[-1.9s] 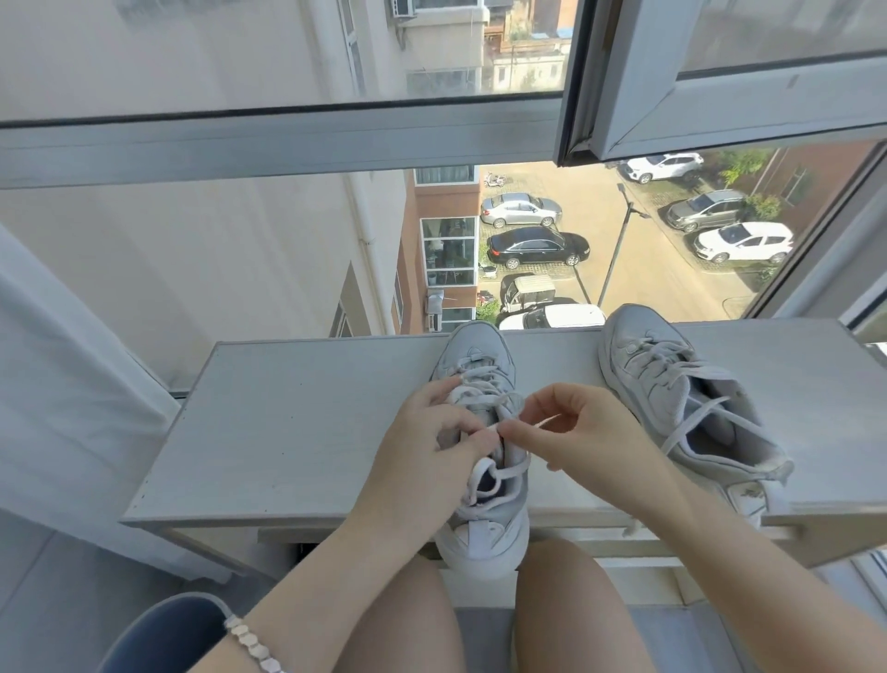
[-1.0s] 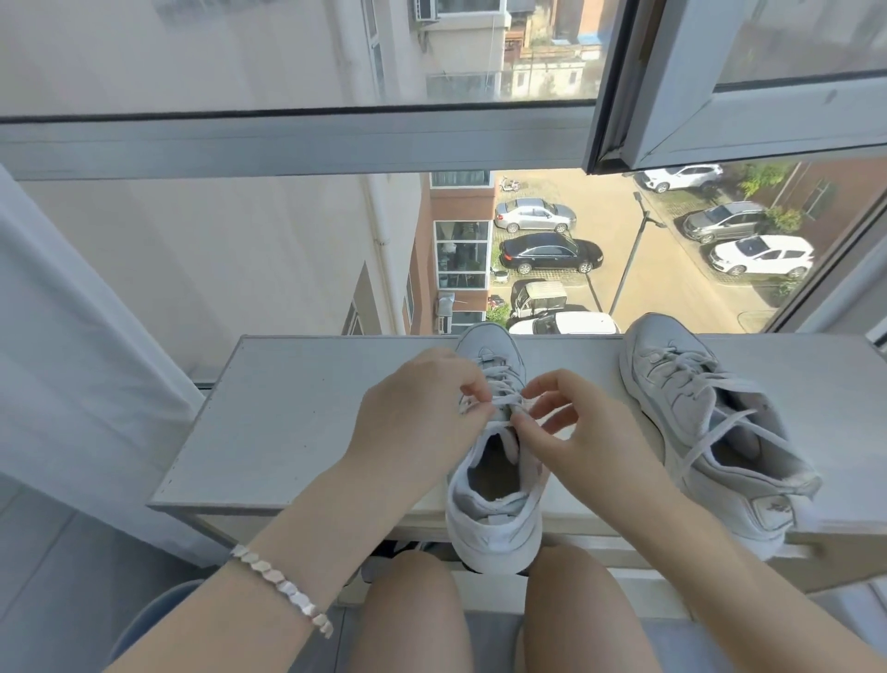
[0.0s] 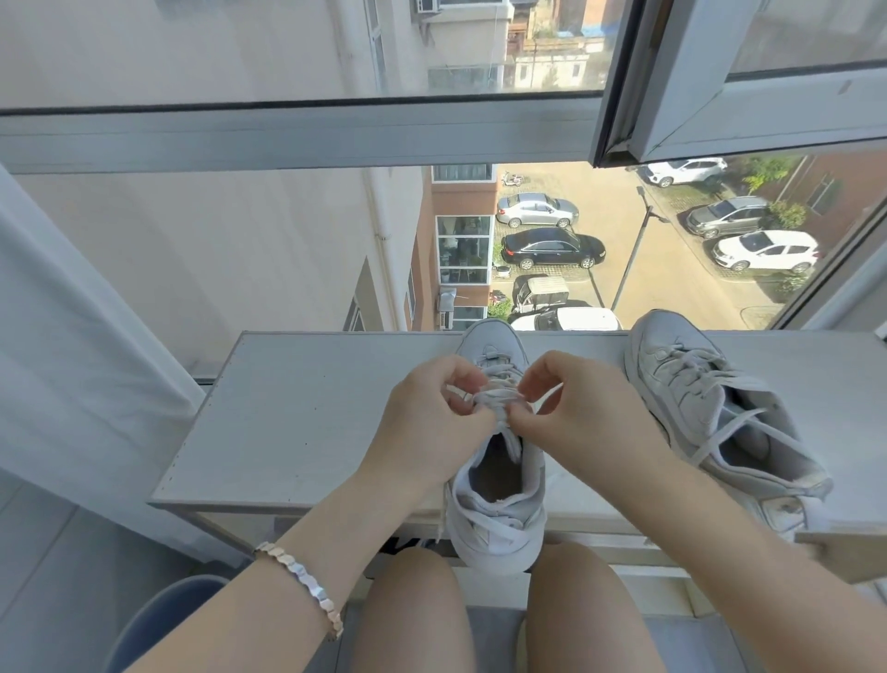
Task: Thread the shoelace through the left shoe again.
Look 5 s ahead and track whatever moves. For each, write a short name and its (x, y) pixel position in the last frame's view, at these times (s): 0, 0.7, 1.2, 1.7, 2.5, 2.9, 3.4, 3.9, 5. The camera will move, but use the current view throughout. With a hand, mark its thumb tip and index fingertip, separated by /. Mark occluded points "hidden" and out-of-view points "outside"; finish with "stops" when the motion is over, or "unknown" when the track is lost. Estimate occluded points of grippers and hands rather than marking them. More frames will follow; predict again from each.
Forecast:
white shoelace: (498, 395) (496, 403) (504, 399) (511, 394) (511, 394) (496, 409) (487, 408) (495, 407) (498, 345)
left hand: (492, 396)/(497, 382) (494, 413)/(489, 402) (495, 398)/(505, 396) (521, 403)/(516, 404) (501, 383)/(500, 392) (491, 396)/(474, 429) (453, 377)/(465, 410) (453, 385)/(448, 432) (495, 305)/(460, 308)
right hand: (505, 398)/(512, 393) (515, 403)/(520, 407) (518, 403)/(513, 412) (528, 401)/(536, 410) (510, 423)/(518, 408) (477, 448)/(494, 461) (444, 440)/(496, 472) (520, 429)/(528, 476) (513, 296)/(515, 321)

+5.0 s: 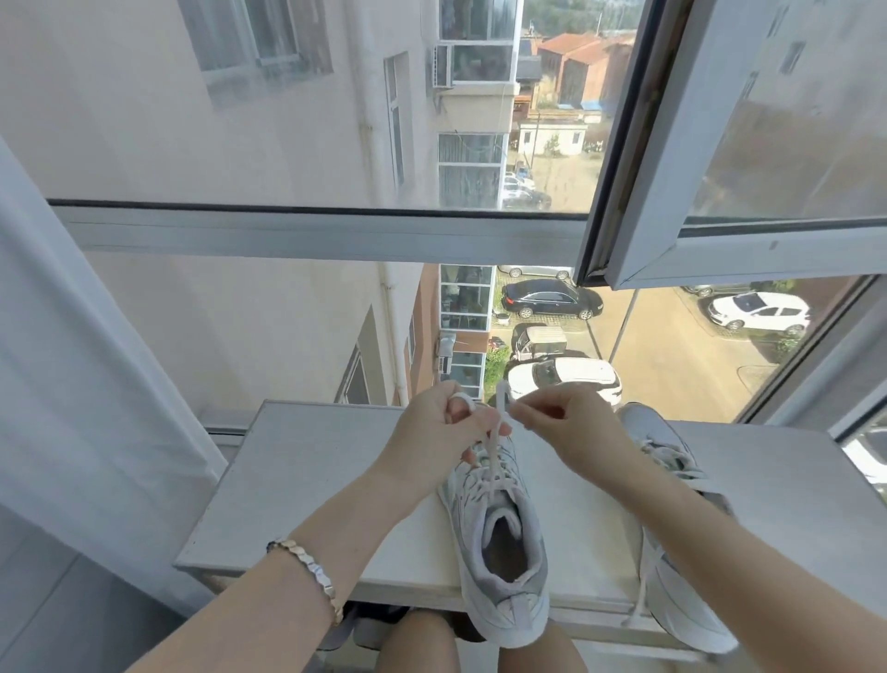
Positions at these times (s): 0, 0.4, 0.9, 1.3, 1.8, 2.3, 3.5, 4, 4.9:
white shoelace: (492, 444) (492, 456) (492, 466) (492, 474) (497, 479) (493, 476) (484, 468) (491, 468) (484, 473)
left hand: (491, 410)/(462, 414) (486, 406)/(456, 411) (484, 415)/(465, 430) (423, 412)/(429, 437) (494, 485)/(491, 480) (488, 488)/(474, 499) (472, 406)/(461, 393) (498, 464)/(493, 459) (490, 470)/(469, 476)
right hand: (507, 400)/(507, 422) (492, 468)/(506, 478) (516, 489)/(493, 461) (615, 390)/(619, 419) (496, 511)/(513, 481) (516, 462)/(515, 483) (481, 437)/(478, 477) (493, 434)/(488, 457) (499, 492)/(483, 494)

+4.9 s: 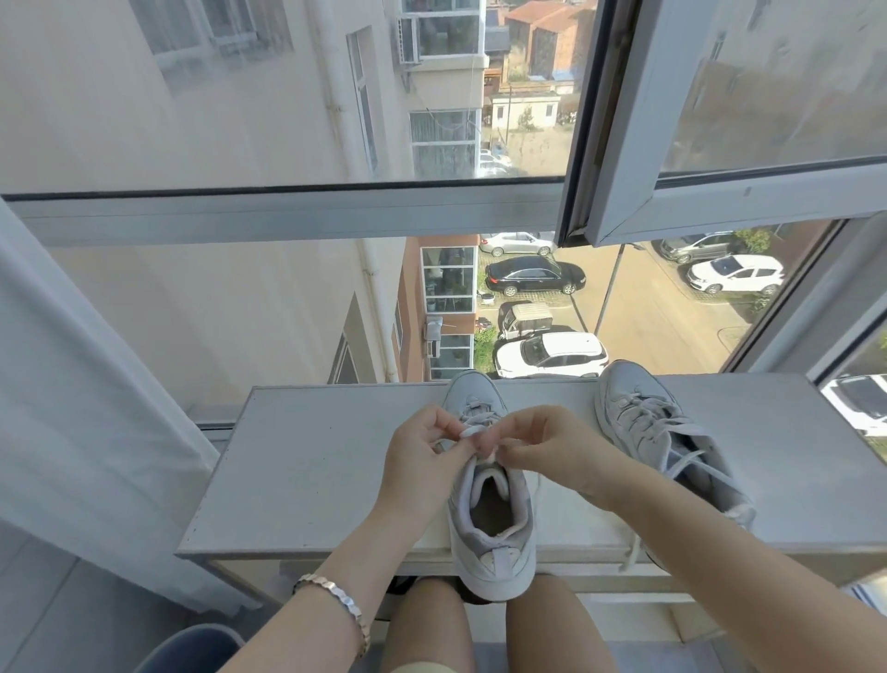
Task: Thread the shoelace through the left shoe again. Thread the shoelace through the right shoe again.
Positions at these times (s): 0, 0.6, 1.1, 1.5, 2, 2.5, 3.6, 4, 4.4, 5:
white sneaker: (489, 486) (489, 486) (489, 486) (489, 486) (489, 486) (471, 475) (475, 480) (479, 479) (418, 469) (395, 456)
white sneaker: (669, 458) (669, 458) (669, 458) (669, 458) (669, 458) (669, 458) (669, 458) (668, 469) (613, 470) (548, 498)
white shoelace: (478, 436) (484, 438) (482, 440) (479, 444) (478, 441) (476, 426) (477, 441) (390, 433) stops
white shoelace: (657, 426) (657, 426) (657, 426) (657, 426) (657, 426) (657, 426) (657, 426) (657, 426) (657, 426) (536, 463)
left hand: (484, 433)/(464, 440) (446, 440)/(440, 457) (432, 444)/(450, 464) (417, 455)/(431, 470) (420, 418)/(438, 450) (479, 409)/(489, 423) (442, 413)/(446, 448) (525, 467)/(497, 409) (446, 460)/(434, 408) (535, 427)/(530, 420)
right hand: (494, 453)/(479, 454) (541, 425)/(548, 459) (526, 430)/(564, 440) (536, 436)/(581, 453) (512, 441)/(516, 421) (452, 507)/(448, 492) (507, 435)/(510, 459) (679, 416)/(689, 407) (602, 441)/(607, 415) (544, 472)/(539, 438)

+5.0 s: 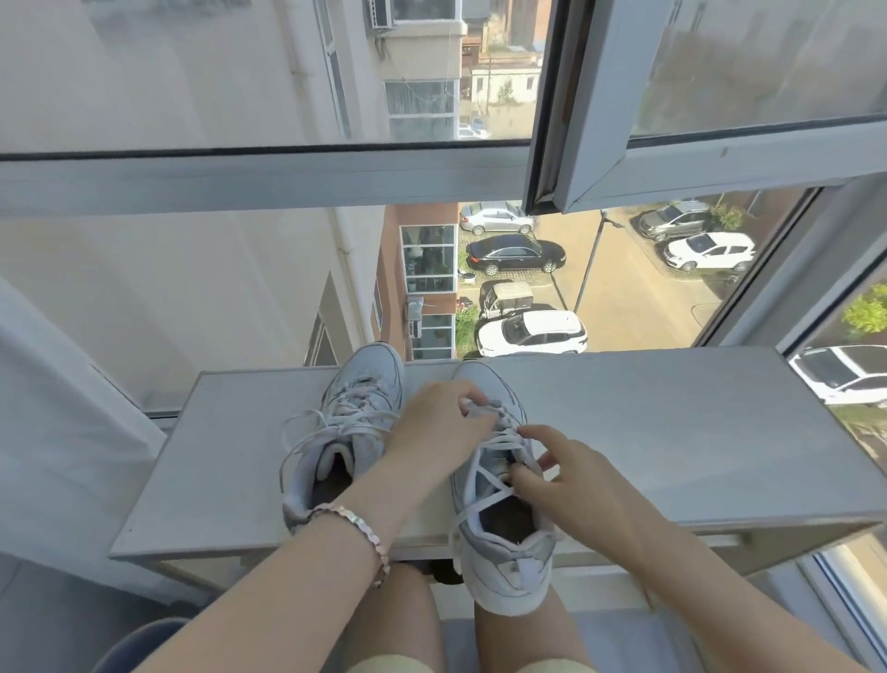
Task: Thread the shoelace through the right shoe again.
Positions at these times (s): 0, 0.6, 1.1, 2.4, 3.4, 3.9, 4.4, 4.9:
white shoelace: (496, 447) (497, 440) (479, 434) (486, 436) (495, 441) (496, 442) (498, 446) (493, 449)
left hand: (499, 408)/(495, 401) (492, 394)/(491, 399) (486, 421)/(457, 397) (480, 422)/(470, 403) (500, 421)/(496, 429) (493, 413)/(480, 427) (506, 430)/(512, 427) (516, 428)/(509, 434)
right hand: (507, 456)/(503, 419) (503, 443)/(497, 413) (474, 410)/(478, 416) (465, 417)/(472, 439) (493, 435)/(504, 426) (505, 446)/(507, 438) stops

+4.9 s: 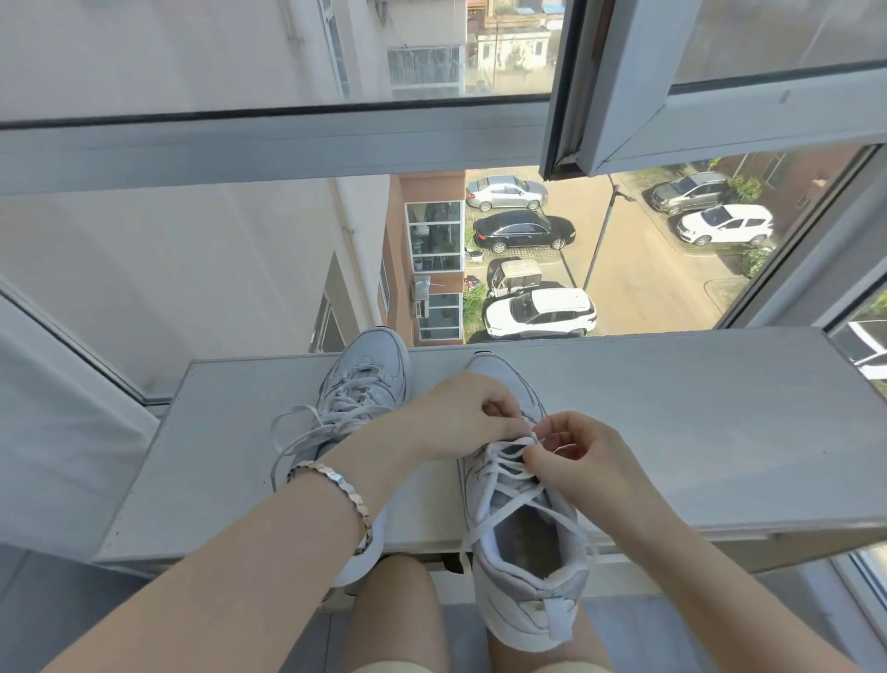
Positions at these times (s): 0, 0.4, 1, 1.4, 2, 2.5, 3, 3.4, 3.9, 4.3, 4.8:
white shoelace: (510, 451) (507, 450) (506, 453) (504, 452) (501, 445) (497, 448) (493, 451) (496, 452) (506, 443) (521, 458) (530, 467)
left hand: (535, 423)/(526, 429) (508, 403)/(508, 415) (500, 427)/(492, 422) (488, 422)/(480, 435) (518, 453)/(492, 411) (504, 457)/(484, 422) (505, 458)/(484, 429) (503, 456)/(486, 425) (515, 449)/(498, 419) (522, 447)/(524, 444) (543, 421)/(535, 426)
right hand: (519, 449)/(523, 439) (517, 449)/(519, 437) (515, 448)/(518, 439) (518, 445)/(519, 437) (508, 450)/(507, 443) (515, 451)/(505, 456) (498, 438)/(508, 464) (465, 439)/(487, 457) (524, 422)/(529, 457) (533, 475)/(541, 457) (533, 477)/(544, 467)

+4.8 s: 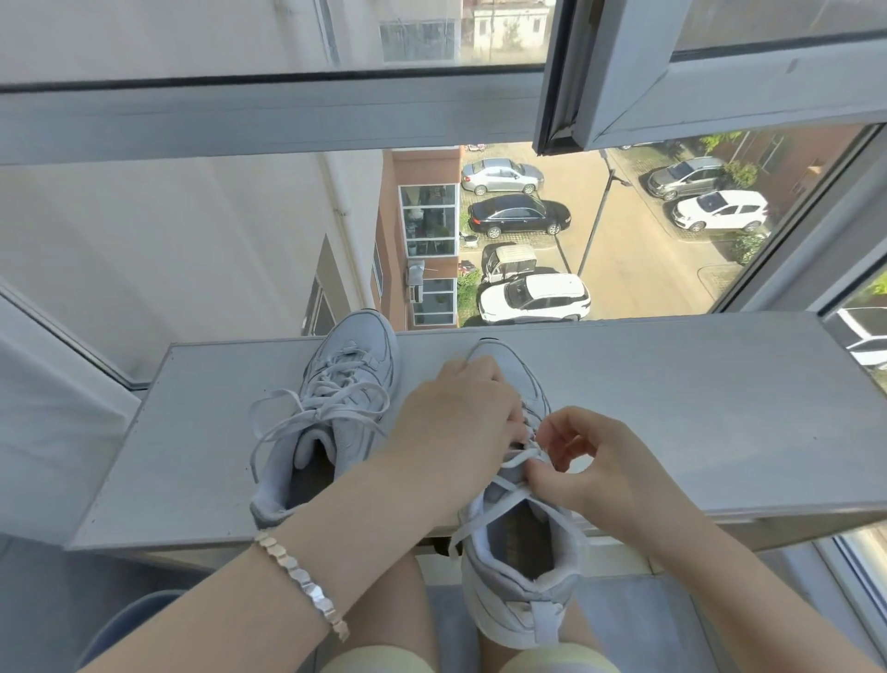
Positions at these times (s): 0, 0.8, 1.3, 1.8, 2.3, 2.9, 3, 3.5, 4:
white sneaker: (517, 493) (513, 491) (515, 491) (511, 488) (514, 483) (516, 473) stops
white shoelace: (520, 454) (500, 447) (509, 446) (504, 437) (500, 434) (500, 415) (502, 415) (507, 411) (520, 420)
left hand: (534, 407)/(526, 412) (492, 410)/(505, 409) (483, 396)/(484, 410) (476, 404)/(474, 412) (474, 392)/(481, 406) (533, 432)/(507, 401) (549, 451)/(506, 391) (509, 419)/(505, 387) (529, 389)/(527, 394)
right hand: (522, 464)/(535, 453) (513, 463)/(525, 448) (510, 458)/(528, 446) (523, 452)/(528, 436) (502, 405)/(504, 419) (505, 388)/(518, 407) (515, 387)/(526, 401) (533, 395)/(575, 385) (528, 389)/(560, 395)

